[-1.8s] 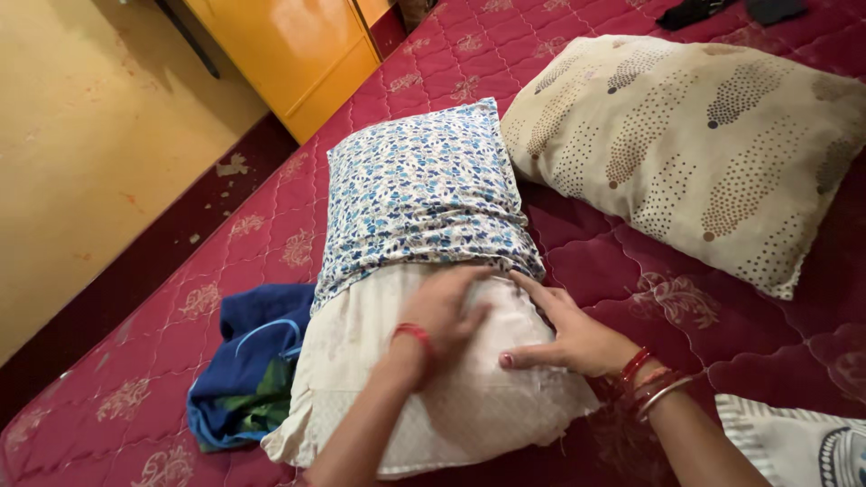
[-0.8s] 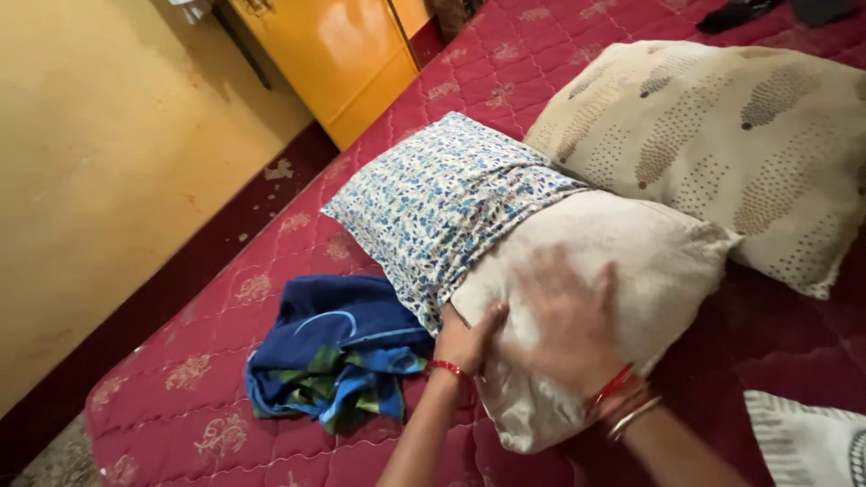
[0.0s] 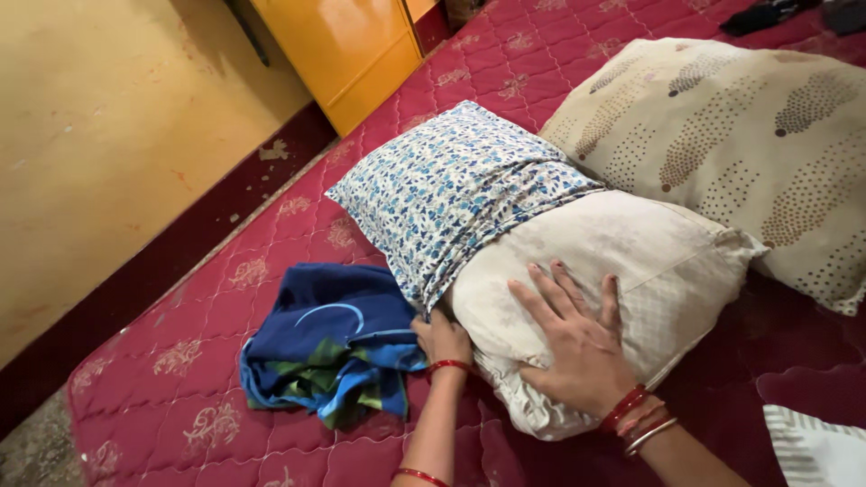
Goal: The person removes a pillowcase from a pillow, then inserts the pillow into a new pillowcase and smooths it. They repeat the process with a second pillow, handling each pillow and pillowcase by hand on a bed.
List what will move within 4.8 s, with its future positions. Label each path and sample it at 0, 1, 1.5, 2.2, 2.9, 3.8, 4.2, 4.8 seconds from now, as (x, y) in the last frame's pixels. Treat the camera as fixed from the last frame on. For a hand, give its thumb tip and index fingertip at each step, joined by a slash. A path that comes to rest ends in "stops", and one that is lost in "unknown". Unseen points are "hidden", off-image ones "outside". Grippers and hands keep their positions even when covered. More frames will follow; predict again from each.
white pillow: (589, 271) (511, 310) (600, 333) (580, 329) (515, 290) (556, 304) (562, 282) (570, 295)
blue and white floral pillowcase: (449, 189) (378, 189) (359, 255) (401, 233) (400, 153) (438, 189) (447, 174) (478, 172)
left hand: (450, 322)/(441, 305) (443, 259)/(446, 224) (472, 316)/(479, 271) (435, 325)/(433, 273) (400, 269)/(374, 227) (538, 281)/(479, 236) (517, 271)/(484, 232) (518, 247)/(489, 216)
right hand: (523, 371)/(513, 278) (548, 356)/(531, 253) (738, 244)/(677, 194) (737, 244)/(717, 218) (445, 451)/(446, 431) (606, 331)/(654, 249) (600, 324)/(650, 244) (669, 250)/(638, 248)

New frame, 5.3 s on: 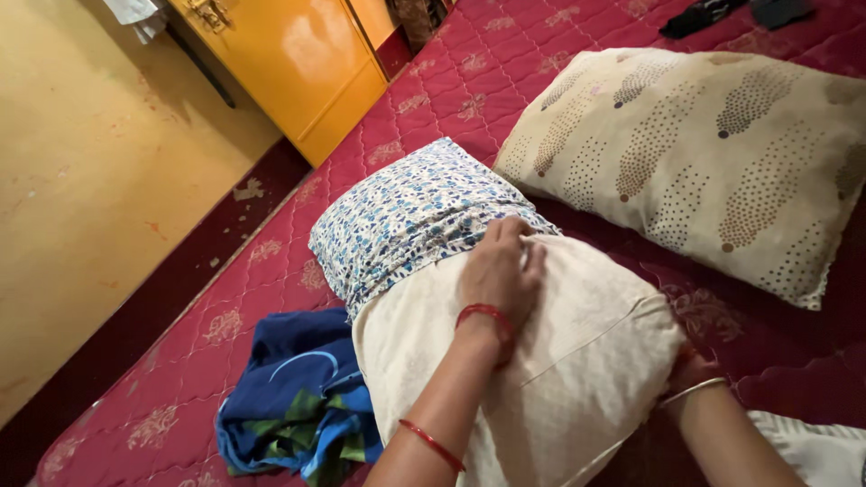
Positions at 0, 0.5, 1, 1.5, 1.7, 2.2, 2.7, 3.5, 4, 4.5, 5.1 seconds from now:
white pillow: (521, 345) (515, 357) (487, 347) (466, 336) (434, 321) (477, 359) (511, 353) (474, 291) (486, 324) (515, 344) (514, 336)
blue and white floral pillowcase: (417, 216) (418, 214) (406, 220) (408, 203) (408, 145) (425, 232) (438, 227) (424, 196) (414, 197) (426, 206) (427, 204)
left hand: (541, 253)/(532, 239) (533, 239)/(522, 215) (505, 253)/(478, 205) (490, 242)/(472, 221) (424, 192)/(422, 176) (376, 325)/(375, 310) (451, 352)/(411, 311) (442, 218)/(394, 212) (445, 287)/(423, 257) (564, 245)/(549, 229) (538, 234)/(539, 225)
right hand: (610, 268)/(577, 268) (563, 290)/(544, 251) (538, 306)/(511, 280) (542, 279)/(500, 253) (561, 265)/(509, 233) (511, 322)/(520, 261) (526, 317)/(559, 252) (518, 304)/(540, 237) (526, 300)/(574, 247) (533, 319)/(567, 262) (541, 311)/(569, 267)

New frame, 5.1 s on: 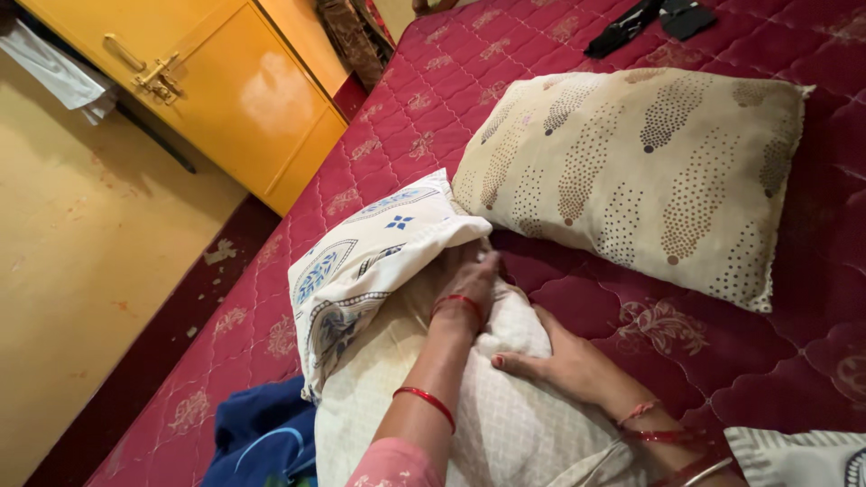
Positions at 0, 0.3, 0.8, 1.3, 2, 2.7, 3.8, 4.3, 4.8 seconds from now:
white pillow: (480, 386) (473, 380) (450, 382) (380, 335) (433, 328) (431, 316) (405, 349) (431, 361) (426, 384)
blue and white floral pillowcase: (376, 257) (374, 260) (358, 263) (294, 144) (342, 236) (350, 222) (328, 189) (398, 207) (400, 198)
left hand: (490, 272)/(491, 262) (498, 279)/(499, 253) (470, 271)/(451, 247) (232, 133)/(230, 158) (380, 315)/(354, 291) (396, 239)/(344, 240) (297, 312)/(310, 318) (416, 273)/(415, 242) (476, 260)/(451, 218)
right hand: (496, 361)/(523, 305) (496, 370)/(526, 304) (491, 386)/(487, 324) (568, 314)/(479, 244) (458, 375)/(461, 297) (482, 364)/(507, 293) (456, 348)/(467, 256) (458, 371)/(448, 302) (452, 378)/(444, 331)

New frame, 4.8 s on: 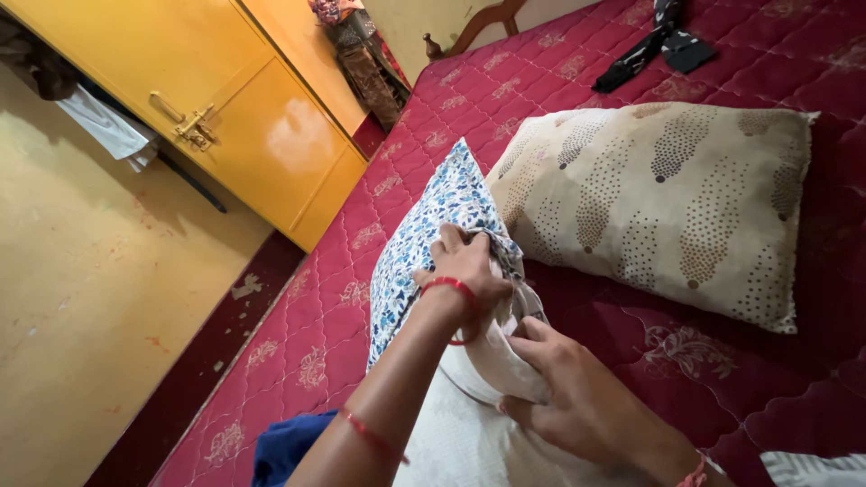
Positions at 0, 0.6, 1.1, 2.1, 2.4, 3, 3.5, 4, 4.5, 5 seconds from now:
white pillow: (467, 413) (477, 407) (409, 459) (474, 444) (466, 476) (476, 476) (479, 479) (468, 464) (463, 446) (530, 389)
blue and white floral pillowcase: (436, 230) (434, 234) (264, 305) outside outside outside outside outside (229, 481) (356, 409)
left hand: (511, 289)/(484, 248) (485, 268)/(452, 237) (337, 356)/(293, 335) (272, 470)/(263, 464) (214, 476)/(174, 462) outside/(185, 459) outside outside outside outside
right hand: (497, 407)/(487, 359) (507, 410)/(486, 329) outside/(485, 362) outside/(270, 405) outside/(274, 437) outside/(291, 439) outside/(296, 434) outside/(300, 416) (428, 393)/(360, 339) outside/(493, 435)

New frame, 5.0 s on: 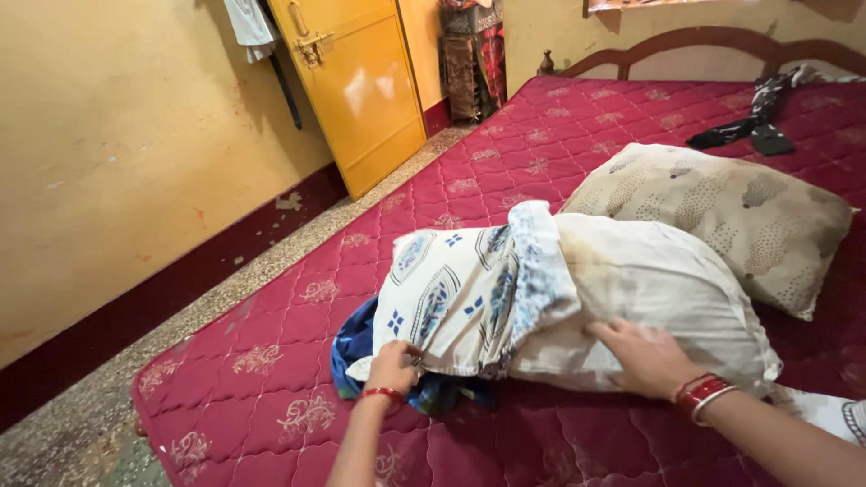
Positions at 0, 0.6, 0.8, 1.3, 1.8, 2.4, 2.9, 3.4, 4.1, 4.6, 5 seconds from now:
white pillow: (636, 298) (646, 307) (637, 303) (605, 305) (609, 304) (624, 313) (624, 312) (611, 317) (603, 314) (632, 322) (656, 331)
blue and white floral pillowcase: (467, 295) (469, 300) (458, 290) (445, 292) (441, 297) (452, 299) (451, 295) (442, 295) (441, 300) (448, 287) (438, 294)
left hand: (411, 365)/(412, 351) (525, 337)/(499, 300) (465, 312)/(467, 302) (422, 349)/(417, 327) (445, 363)/(430, 333) (510, 308)/(497, 272) (506, 310)/(496, 275) (508, 314)/(496, 275) (505, 314)/(496, 289) (496, 341)/(490, 316) (547, 299)/(515, 261)
right hand: (607, 375)/(592, 326) (568, 356)/(569, 306) (573, 359)/(570, 297) (608, 393)/(581, 308) (641, 362)/(591, 330) (621, 395)/(596, 362) (544, 289)/(552, 250) (527, 272)/(543, 241) (542, 266)/(555, 256) (547, 296)/(564, 260) (567, 288)/(565, 270)

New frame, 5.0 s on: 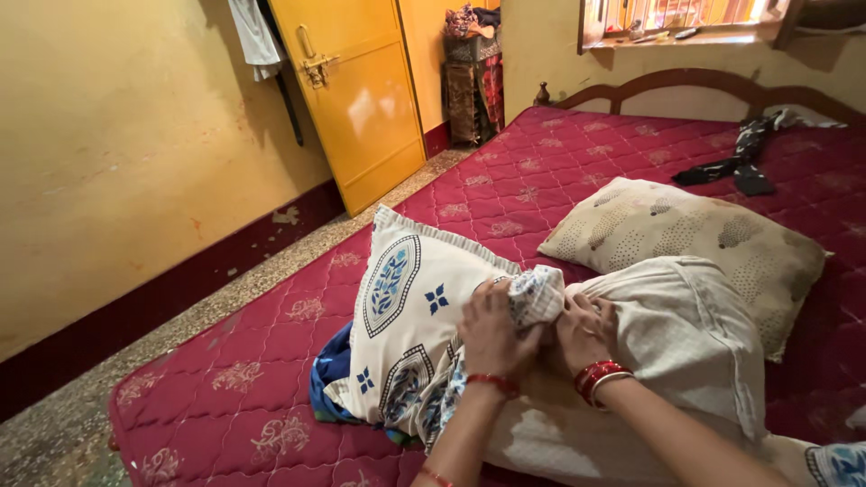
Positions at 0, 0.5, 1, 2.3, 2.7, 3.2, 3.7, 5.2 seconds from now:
white pillow: (636, 365) (632, 373) (626, 377) (637, 381) (641, 383) (642, 378) (640, 384) (628, 376)
blue and white floral pillowcase: (426, 318) (417, 328) (415, 323) (417, 356) (417, 355) (423, 358) (424, 365) (433, 345)
left hand: (531, 329)/(502, 290) (459, 289)/(458, 287) (432, 284)/(425, 271) (444, 271)/(441, 248) (416, 248)/(410, 251) (369, 238)/(363, 238) (353, 247)/(348, 253) (392, 304)/(366, 290)
right hand: (552, 319)/(551, 301) (528, 364)/(543, 322) (525, 375)/(537, 331) (484, 381)/(488, 294) (484, 381)/(491, 285) (498, 370)/(515, 330) (490, 365)/(514, 326) (513, 364)/(529, 300)

